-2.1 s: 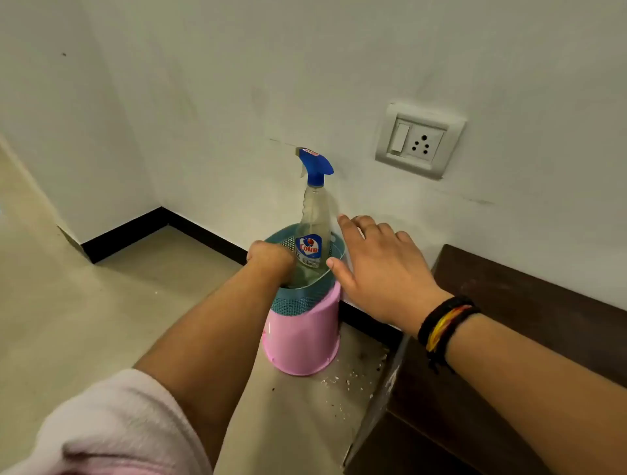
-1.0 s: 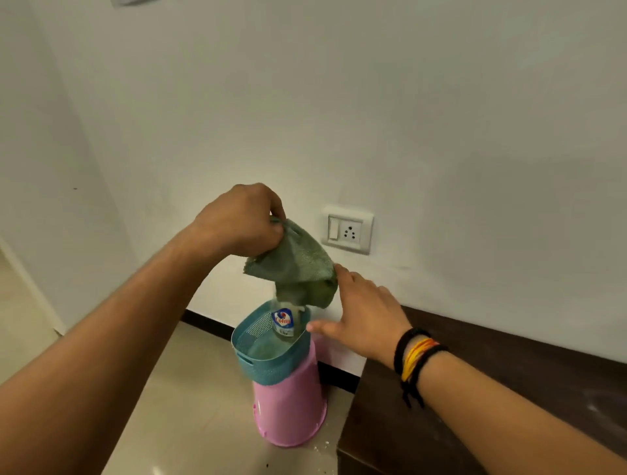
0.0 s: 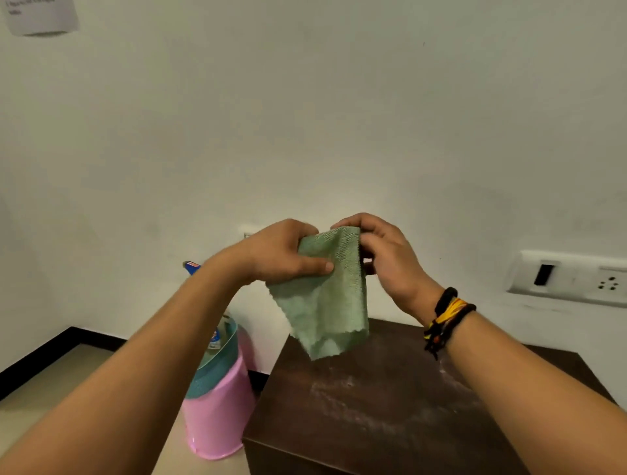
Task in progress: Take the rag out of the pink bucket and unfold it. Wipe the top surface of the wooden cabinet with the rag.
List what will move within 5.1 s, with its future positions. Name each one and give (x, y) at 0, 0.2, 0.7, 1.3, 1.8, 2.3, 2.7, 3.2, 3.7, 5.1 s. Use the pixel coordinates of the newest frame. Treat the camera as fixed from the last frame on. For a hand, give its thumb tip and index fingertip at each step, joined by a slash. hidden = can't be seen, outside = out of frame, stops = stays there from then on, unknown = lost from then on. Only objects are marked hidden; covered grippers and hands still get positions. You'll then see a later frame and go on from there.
green cloth rag: (325, 292) (344, 285) (343, 293) (311, 345) (340, 363) (331, 343) (317, 377) (374, 400) (366, 400) (454, 401)
left hand: (336, 266)/(318, 261) (355, 257)/(333, 251) (324, 304)/(334, 303) (333, 345)/(323, 321) (369, 358)/(362, 330) (348, 338)/(340, 319) (340, 375)/(331, 350) (401, 400)/(396, 367) (398, 403)/(384, 369) (491, 407)/(483, 372)
right hand: (353, 233)/(335, 235) (358, 242)/(354, 239) (368, 298)/(345, 292) (369, 371)/(370, 344) (381, 366)/(383, 333) (378, 368)/(377, 339) (380, 366)/(380, 344) (425, 369)/(426, 349) (426, 375)/(421, 352) (505, 396)/(488, 354)

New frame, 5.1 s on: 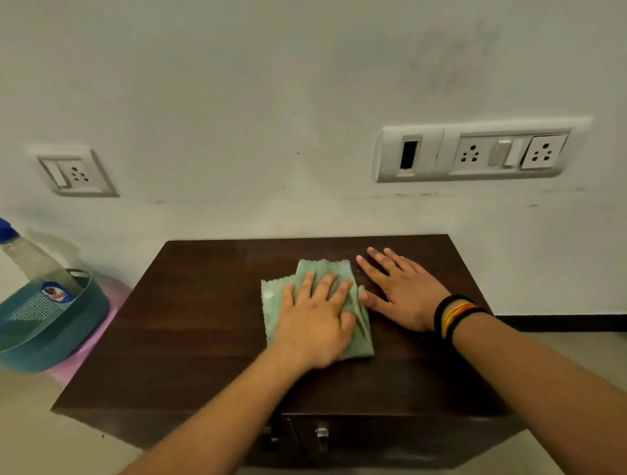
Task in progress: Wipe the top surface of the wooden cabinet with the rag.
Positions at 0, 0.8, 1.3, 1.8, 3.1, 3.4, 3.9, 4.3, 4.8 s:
green cloth rag: (316, 309) (279, 286) (339, 289) (329, 290) (397, 267) (427, 267) (465, 358) (279, 362) (131, 350)
left hand: (350, 307)/(348, 273) (308, 283)/(304, 258) (369, 285)/(371, 257) (360, 288)/(356, 259) (428, 266)/(419, 242) (469, 267)/(456, 244) (528, 384)/(511, 330) (317, 367)/(323, 322) (145, 343)/(149, 309)
right hand: (359, 293)/(358, 253) (383, 317)/(387, 258) (394, 319)/(396, 259) (397, 321)/(401, 261) (484, 268)/(448, 254) (505, 265)/(474, 255) (531, 317)/(482, 303) (372, 335)/(398, 294) (268, 365)/(270, 315)

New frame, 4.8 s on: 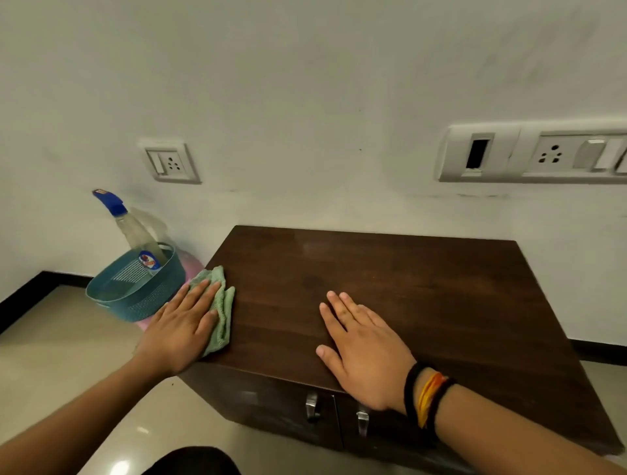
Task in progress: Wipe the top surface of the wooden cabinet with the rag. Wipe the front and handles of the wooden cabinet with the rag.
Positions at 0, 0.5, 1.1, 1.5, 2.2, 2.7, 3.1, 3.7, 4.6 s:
green cloth rag: (204, 311) (205, 309) (199, 315) (196, 373) (178, 385) (228, 412) (232, 440) (277, 421) (297, 435)
left hand: (215, 307)/(218, 280) (219, 303)/(219, 278) (214, 309)/(210, 283) (221, 381)/(201, 369) (180, 372)/(152, 366) (231, 406)/(211, 394) (200, 409)/(199, 407) (264, 415)/(247, 423) (286, 426)/(280, 427)
right hand: (317, 341)/(321, 298) (305, 353)/(309, 299) (243, 375)/(249, 312) (238, 379)/(244, 313) (202, 376)/(198, 325) (202, 377)/(198, 325) (200, 379)/(194, 325) (200, 378)/(194, 324) (214, 377)/(198, 324)

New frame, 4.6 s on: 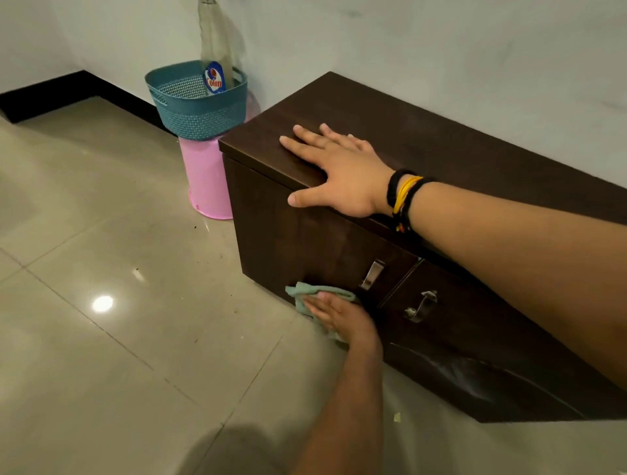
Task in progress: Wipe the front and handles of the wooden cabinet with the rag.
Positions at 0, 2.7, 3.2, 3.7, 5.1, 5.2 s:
green cloth rag: (321, 305) hidden hidden (336, 300) (381, 295) (386, 289)
right hand: (289, 195)/(283, 135) (550, 326)/(521, 271) (551, 321)/(520, 267) (551, 327)/(519, 268) (381, 262)/(378, 181) (384, 258)/(378, 181)

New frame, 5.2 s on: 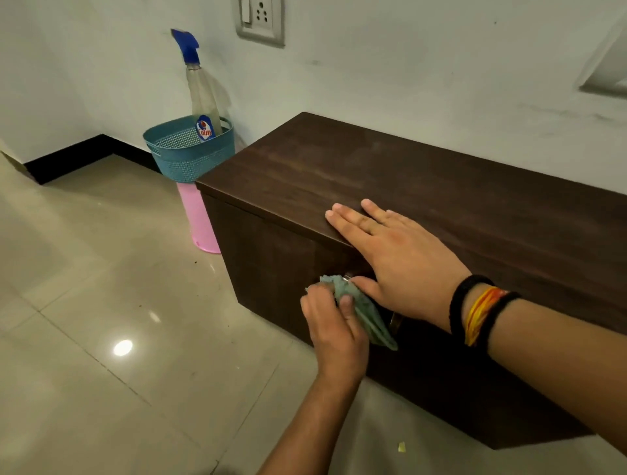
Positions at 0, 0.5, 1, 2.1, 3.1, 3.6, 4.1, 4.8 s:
green cloth rag: (355, 307) (349, 321) (348, 324) (391, 333) (386, 343) (398, 343) (394, 342) (398, 348)
left hand: (339, 291)/(341, 295) (332, 302)/(336, 302) (329, 293)/(337, 308) (386, 315)/(384, 314) (388, 328)/(383, 328) (404, 329)/(393, 324) (403, 325)/(392, 319) (404, 320)/(394, 324)
right hand: (347, 276)/(330, 204) (345, 276)/(329, 204) (345, 278)/(330, 205) (390, 309)/(383, 217) stops

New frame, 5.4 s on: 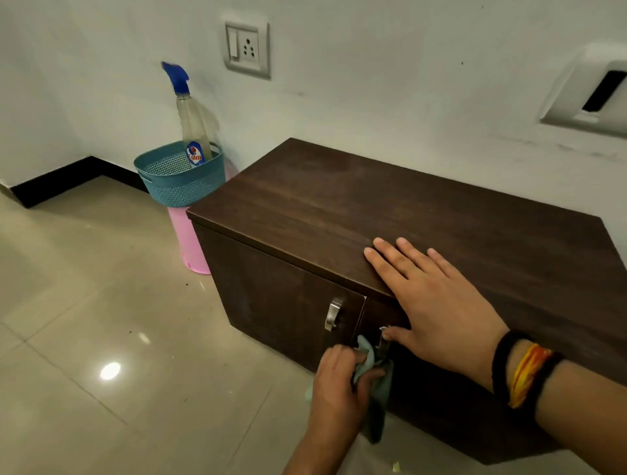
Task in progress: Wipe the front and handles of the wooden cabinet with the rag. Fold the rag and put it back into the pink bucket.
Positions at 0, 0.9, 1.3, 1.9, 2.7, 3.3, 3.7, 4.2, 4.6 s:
green cloth rag: (367, 380) (383, 267) (422, 137) (406, 40) outside (447, 17) outside (470, 19) (412, 41)
left hand: (380, 369)/(367, 364) (402, 223)/(394, 219) (482, 76)/(467, 76) outside/(393, 11) outside outside outside outside outside
right hand: (377, 328)/(368, 239) (400, 262)/(382, 222) (438, 134)/(431, 95) outside unknown

